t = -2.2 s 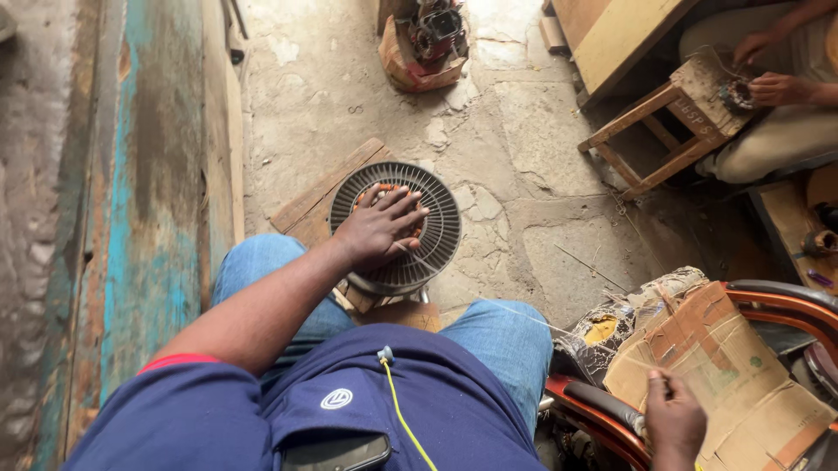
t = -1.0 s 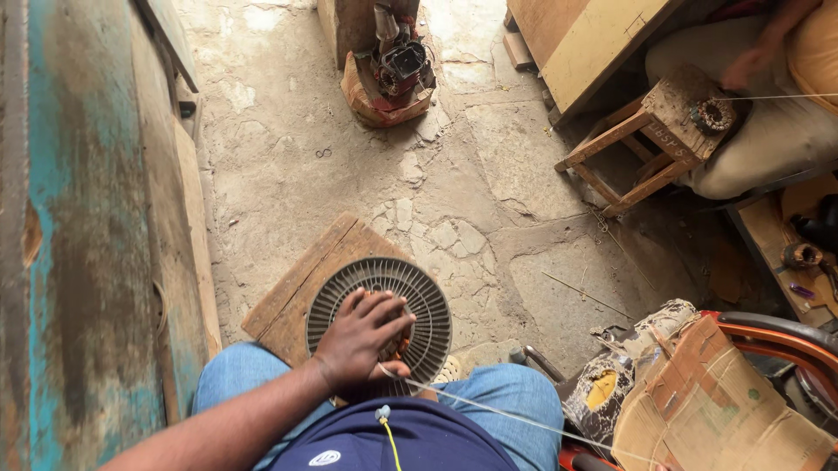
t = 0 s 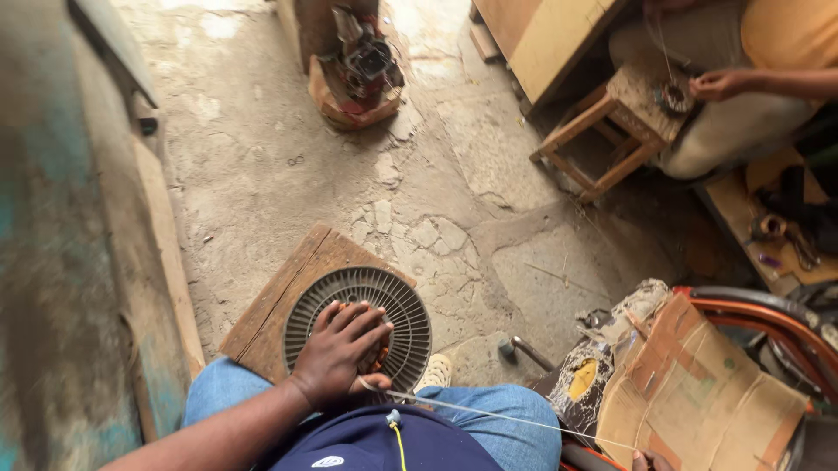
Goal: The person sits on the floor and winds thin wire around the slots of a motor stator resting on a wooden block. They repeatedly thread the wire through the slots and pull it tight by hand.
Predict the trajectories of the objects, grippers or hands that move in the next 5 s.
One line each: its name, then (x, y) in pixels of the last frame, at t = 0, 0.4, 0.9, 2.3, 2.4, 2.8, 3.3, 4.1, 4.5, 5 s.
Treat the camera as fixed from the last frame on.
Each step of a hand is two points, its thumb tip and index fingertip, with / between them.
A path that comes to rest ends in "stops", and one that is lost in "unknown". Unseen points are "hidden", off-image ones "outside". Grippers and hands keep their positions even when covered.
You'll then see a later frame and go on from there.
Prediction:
thin white winding thread: (511, 419) (503, 396) (510, 395) outside outside outside outside outside outside outside
left hand: (391, 387)/(388, 323) (394, 370)/(389, 314) (430, 395)/(438, 379) (355, 458)/(353, 444) (356, 441)/(354, 430) (348, 422)/(343, 411) (356, 433)/(348, 421) (361, 432)/(354, 424) (366, 441)/(360, 429) (378, 433)/(387, 412)
right hand: (633, 422)/(637, 428) (634, 436)/(643, 434) (655, 442)/(658, 440) (426, 456)/(423, 438) (416, 452)/(415, 435) (413, 462)/(408, 461) outside/(408, 461) (389, 463)/(400, 462) (384, 457)/(392, 463) (411, 451)/(423, 458)

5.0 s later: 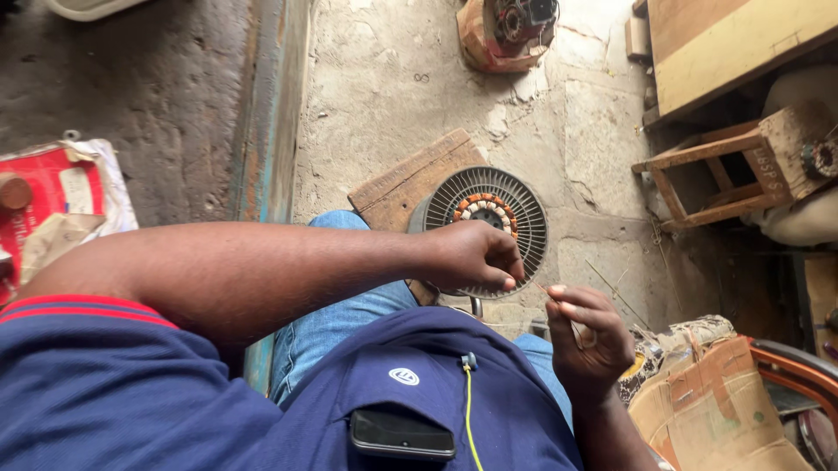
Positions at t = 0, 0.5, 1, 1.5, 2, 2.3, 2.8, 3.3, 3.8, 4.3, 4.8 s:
thin white winding thread: (504, 319) (493, 326) (474, 317) (450, 282) (456, 268) (457, 267) (460, 266) (459, 268) (467, 263) (466, 262) (455, 281)
left hand: (511, 288)/(517, 278) (523, 300)/(530, 292) (508, 301)/(512, 290) (414, 303)/(418, 299) (422, 306)/(420, 294) (423, 311)/(421, 293) (426, 309)/(421, 293) (426, 309)/(420, 294) (442, 298)/(446, 276) (436, 291)/(442, 269) (434, 297)/(461, 258)
right hand: (548, 305)/(567, 308) (556, 338)/(579, 338) (536, 330)/(553, 334) (535, 270)/(543, 270) (506, 259)/(513, 259) (503, 261)/(510, 262) (499, 266)/(506, 269) (495, 247)/(501, 248) (481, 254)/(487, 236) (476, 278)/(481, 243) (461, 308)/(458, 270)

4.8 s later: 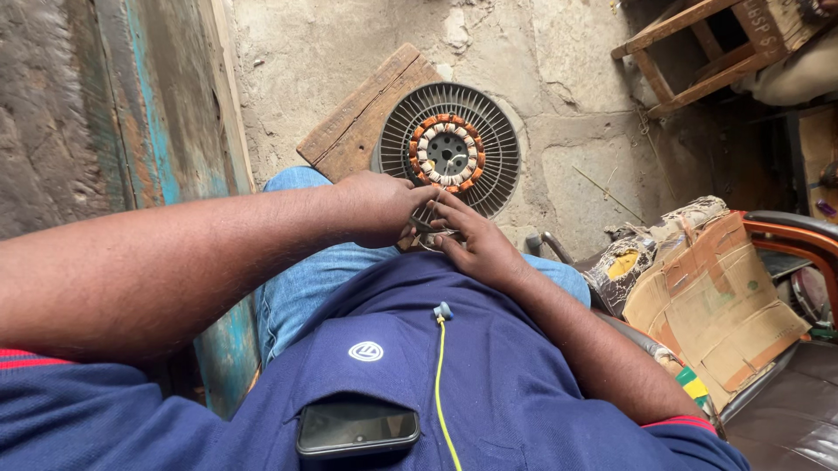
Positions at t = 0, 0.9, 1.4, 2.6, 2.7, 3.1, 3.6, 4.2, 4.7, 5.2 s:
thin white winding thread: (429, 216) (437, 225) (435, 226) (474, 214) (474, 221) (509, 248) (522, 271) (459, 206) (454, 202) (437, 213)
left hand: (410, 237)/(432, 190) (432, 217)/(439, 212) (434, 218)/(436, 216) (455, 186)/(444, 189) (457, 178)/(445, 183) (454, 167)/(446, 160) (432, 216)/(428, 199) (404, 210)/(402, 178) (405, 213)/(405, 176) (406, 218)/(402, 184)
right hand: (440, 242)/(431, 204) (446, 230)/(440, 218) (449, 226)/(444, 207) (522, 291)/(520, 286) (533, 305)/(531, 300) (621, 334)/(619, 327) (663, 374)/(660, 370) (463, 238)/(468, 204) (455, 218)/(459, 198) (443, 243)/(432, 234)

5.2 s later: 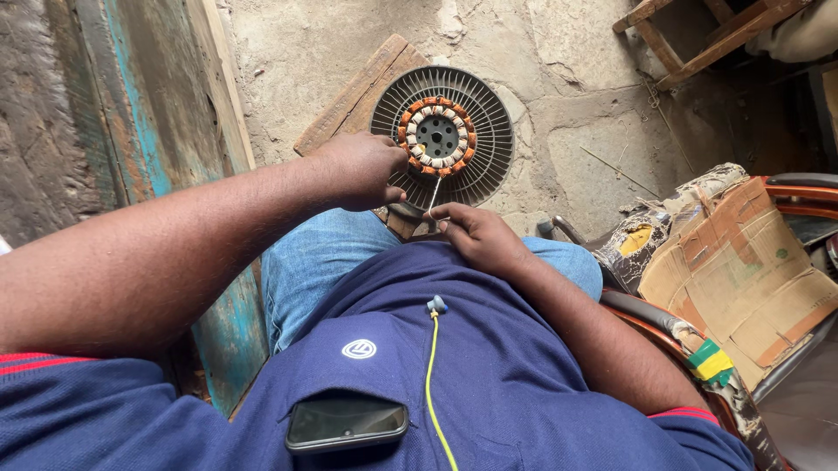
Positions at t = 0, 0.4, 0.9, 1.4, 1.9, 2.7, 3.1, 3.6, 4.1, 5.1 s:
thin white winding thread: (433, 196) (433, 197) (443, 190) (453, 192) (457, 194) (467, 188) (544, 220) (544, 213) (458, 233) (471, 242)
left hand: (401, 203)/(395, 170) (401, 205)/(395, 174) (399, 206)/(404, 166) (415, 197)/(434, 137) (445, 187)/(465, 112) (470, 175)/(468, 102) (496, 66)/outside (391, 175)/(408, 171) (447, 191)/(482, 146) (454, 237)/(455, 231)
right hand: (441, 225)/(430, 219) (441, 227)/(430, 220) (458, 215)/(443, 207) (471, 219)/(456, 203) (479, 220)/(462, 212) (486, 225)/(472, 209) (645, 265)/(638, 253) (692, 250)/(699, 244) (470, 244)/(486, 233) (472, 261)/(486, 242)

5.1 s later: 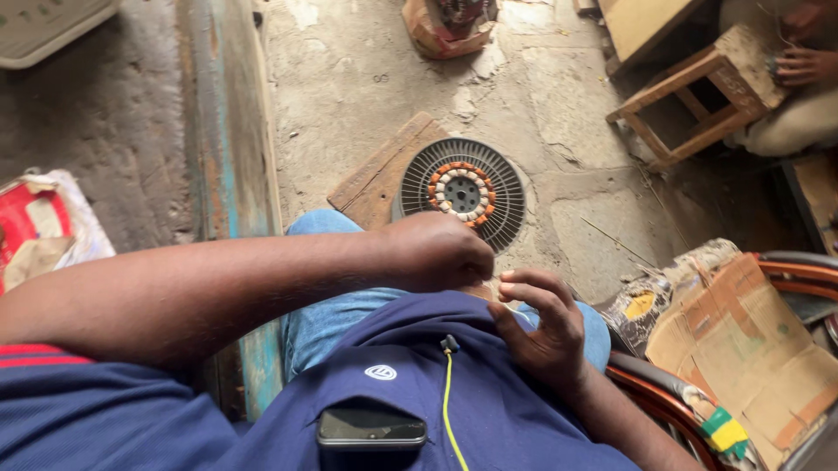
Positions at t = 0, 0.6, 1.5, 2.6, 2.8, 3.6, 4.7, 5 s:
thin white winding thread: (492, 288) (490, 289) (491, 290) (461, 237) (461, 236) (460, 236) (468, 237) (477, 245)
left hand: (476, 282)/(477, 278) (476, 286)/(478, 280) (434, 278)/(434, 253) (449, 249)/(439, 244) stops
right hand: (492, 305)/(507, 287) (503, 304)/(512, 297) (532, 264)/(538, 259) (486, 214)/(487, 213) (484, 215)/(485, 214) (481, 219)/(484, 218) (503, 241)/(495, 226) (478, 259)/(475, 247)

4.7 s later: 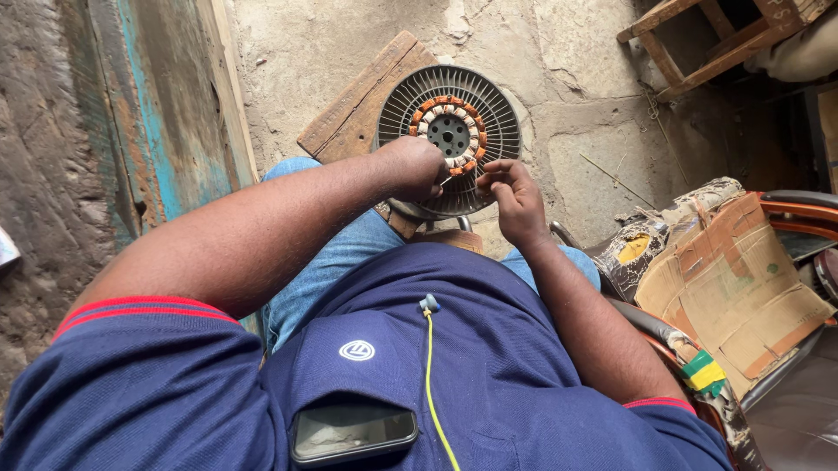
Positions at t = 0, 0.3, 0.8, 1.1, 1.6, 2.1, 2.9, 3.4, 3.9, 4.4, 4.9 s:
thin white winding thread: (456, 181) (465, 190) (457, 189) (451, 185) (448, 185) (479, 201) (515, 220) (534, 224) (481, 195) (466, 187) (457, 191)
left hand: (435, 194)/(430, 190) (433, 194)/(429, 188) (436, 194)/(430, 188) (436, 193)/(430, 188) (432, 191)/(432, 188) (436, 192)/(433, 189) (460, 178)/(459, 174) (466, 161)/(468, 158) (467, 127)/(458, 120) (455, 152)/(455, 94) (453, 171)/(437, 99)
right hand: (494, 184)/(486, 167) (466, 205)/(463, 192) (460, 204)/(459, 195) (461, 206)/(458, 197) (467, 210)/(455, 199) (498, 229)/(494, 223) (613, 274)/(613, 260) (694, 296)/(692, 286) (538, 251)/(542, 219) (475, 215)/(475, 188) (467, 223)/(457, 206)

